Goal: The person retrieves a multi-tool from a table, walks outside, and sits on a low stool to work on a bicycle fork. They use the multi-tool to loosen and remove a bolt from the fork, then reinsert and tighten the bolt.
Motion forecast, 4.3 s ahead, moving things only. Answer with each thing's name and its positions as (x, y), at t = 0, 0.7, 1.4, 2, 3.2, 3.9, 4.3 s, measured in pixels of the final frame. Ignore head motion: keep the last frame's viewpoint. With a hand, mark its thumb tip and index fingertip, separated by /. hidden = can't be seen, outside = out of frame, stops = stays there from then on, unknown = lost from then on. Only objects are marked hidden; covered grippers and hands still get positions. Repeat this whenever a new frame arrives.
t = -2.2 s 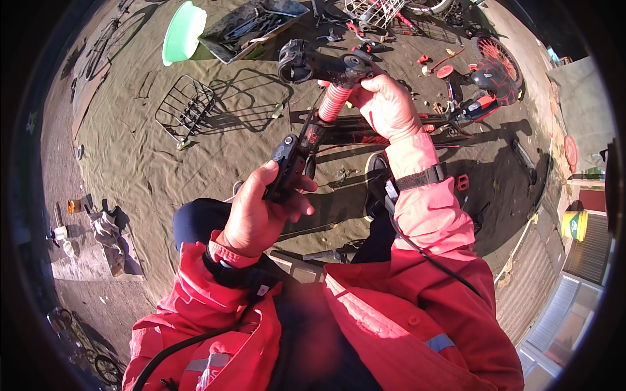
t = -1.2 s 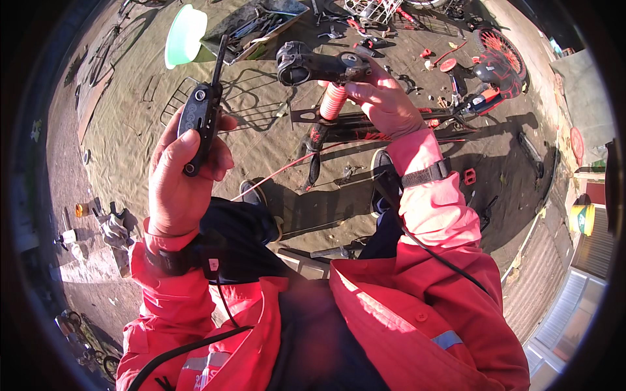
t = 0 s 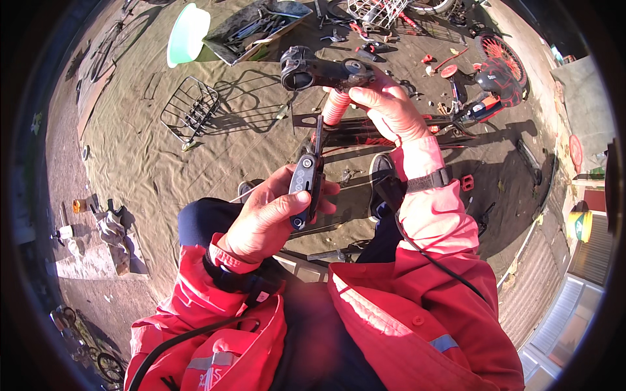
black folding multi-tool: (307, 188) (336, 173) (372, 153) (348, 173) (259, 86) (262, 108) (223, 125)
black and red bicycle frame with fork and stem: (370, 127) (377, 130) (396, 129) (384, 129) (363, 125) (362, 138) (369, 156)
left hand: (304, 193)/(319, 169) (316, 161)/(348, 161) (350, 134)/(386, 142) (344, 175)/(357, 160) (253, 85)/(269, 80) (264, 102)/(268, 101) (223, 116)/(228, 114)
right hand: (353, 87)/(343, 78) (352, 91)/(341, 78) (353, 97)/(342, 84) (352, 98)/(342, 86) (348, 112)/(339, 95) (344, 112)/(344, 117) (347, 124)/(344, 115)

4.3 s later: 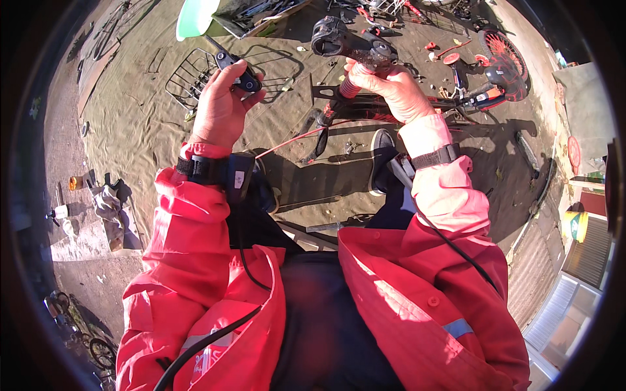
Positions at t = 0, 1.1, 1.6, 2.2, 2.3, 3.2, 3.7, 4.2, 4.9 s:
black folding multi-tool: (238, 73) (247, 107) (251, 113) (261, 122) (262, 124) (311, 153) (302, 153) (293, 162) (289, 166)
black and red bicycle frame with fork and stem: (377, 108) (382, 127) (389, 119) (395, 113) (394, 114) (386, 115) stops
left hand: (239, 63)/(243, 64) (251, 101)/(252, 101) (255, 106)/(256, 105) (265, 117)/(265, 112) (267, 119)/(267, 113) (300, 198)/(276, 134) (291, 186)/(276, 141) (283, 190)/(273, 146) (286, 195)/(268, 141)
right hand: (356, 76)/(354, 70) (358, 105)/(357, 99) (359, 110)/(361, 109) (367, 123)/(366, 118) (373, 129)/(369, 116) (345, 108)/(296, 110) (329, 106)/(289, 109) (300, 118)/(288, 96) (296, 127)/(292, 98)

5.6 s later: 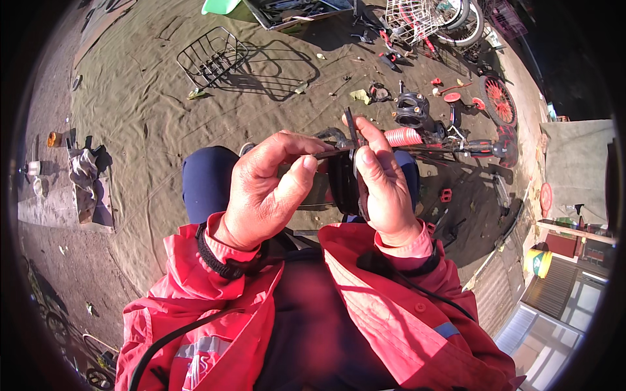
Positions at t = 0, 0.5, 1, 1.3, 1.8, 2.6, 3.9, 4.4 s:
black folding multi-tool: (345, 178) (337, 185) (328, 183) (329, 182) (331, 182) (339, 176) (345, 186) (375, 201)
left hand: (306, 160)/(320, 153) (316, 141)/(308, 139) (319, 140)/(306, 140) (322, 135)/(314, 131) (319, 142)/(320, 133) (304, 118)/(340, 135) (334, 149)/(348, 139) (364, 169)/(374, 168)
right hand: (361, 145)/(347, 118) (358, 147)/(331, 128) (343, 157)/(329, 131) (345, 161)/(330, 127) (344, 161)/(331, 125) (356, 157)/(339, 130) (342, 183)/(334, 139) (385, 188)/(364, 163)

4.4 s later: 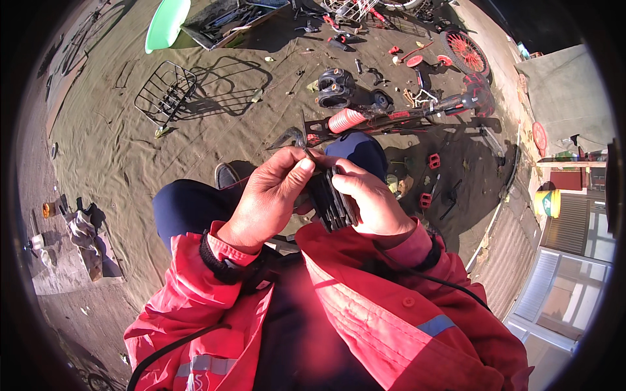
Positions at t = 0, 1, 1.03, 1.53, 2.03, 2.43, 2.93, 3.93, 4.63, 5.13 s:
black folding multi-tool: (331, 195) (371, 173) (371, 173) (369, 171) (368, 170) (366, 169) (370, 168) (374, 173) (404, 170) (413, 165)
left hand: (307, 166)/(320, 162) (369, 189)/(364, 172) (367, 188)/(364, 172) (364, 184)/(364, 176) (361, 186)/(360, 174) (366, 196)/(356, 159) (377, 195)/(359, 164) (350, 114)/(361, 91) stops
right hand: (336, 179)/(312, 158) (385, 159)/(379, 145) (387, 159)/(379, 146) (382, 160)/(378, 148) (385, 158)/(377, 147) (392, 150)/(375, 144) (386, 168)/(396, 135) (377, 175)/(389, 143) (380, 173)/(408, 142) (415, 173)/(409, 146)

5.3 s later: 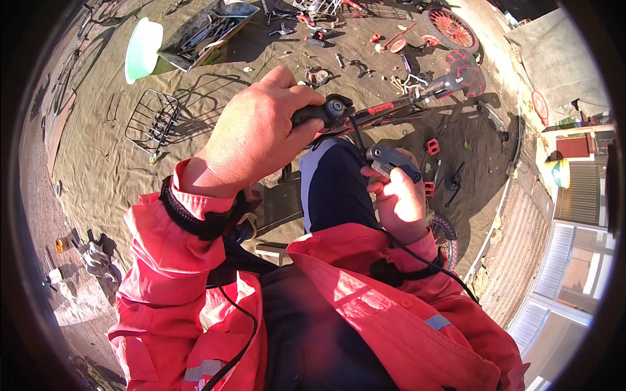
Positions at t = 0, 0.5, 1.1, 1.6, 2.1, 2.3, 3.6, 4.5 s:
black folding multi-tool: (392, 163) (400, 161) (350, 148) (352, 142) (350, 141) (352, 140) (390, 156) (376, 125)
left hand: (310, 125)/(317, 100) (308, 122)/(313, 99) (304, 122)/(315, 99) (305, 124)/(316, 100) (306, 149)/(287, 70) (269, 148)/(270, 104) (328, 147)/(327, 123) (331, 140)/(328, 107)
right hand: (399, 168)/(390, 146) (432, 161)/(402, 155) (350, 116)/(336, 96) (354, 106)/(330, 103) (355, 104)/(329, 104) (351, 102)/(343, 96) (401, 134)/(384, 120) (339, 137)/(348, 101)

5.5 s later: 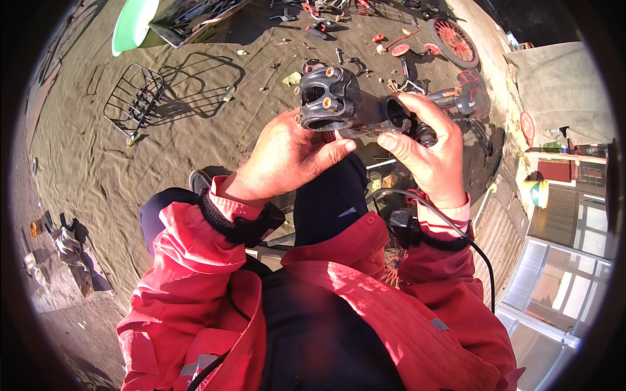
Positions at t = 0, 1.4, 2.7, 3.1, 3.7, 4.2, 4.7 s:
black folding multi-tool: (423, 136) (405, 135) (402, 137) (401, 136) (408, 170) (385, 215) (391, 230)
black and red bicycle frame with fork and stem: (386, 113) (397, 114) (397, 114) (397, 113) (396, 116) (395, 121) (396, 124)
right hand: (376, 138)/(395, 98) (362, 152)/(365, 102) (361, 147)/(367, 102) (361, 147)/(366, 103) (440, 130)/(409, 125) (400, 199)/(386, 204) (380, 243)/(382, 216)

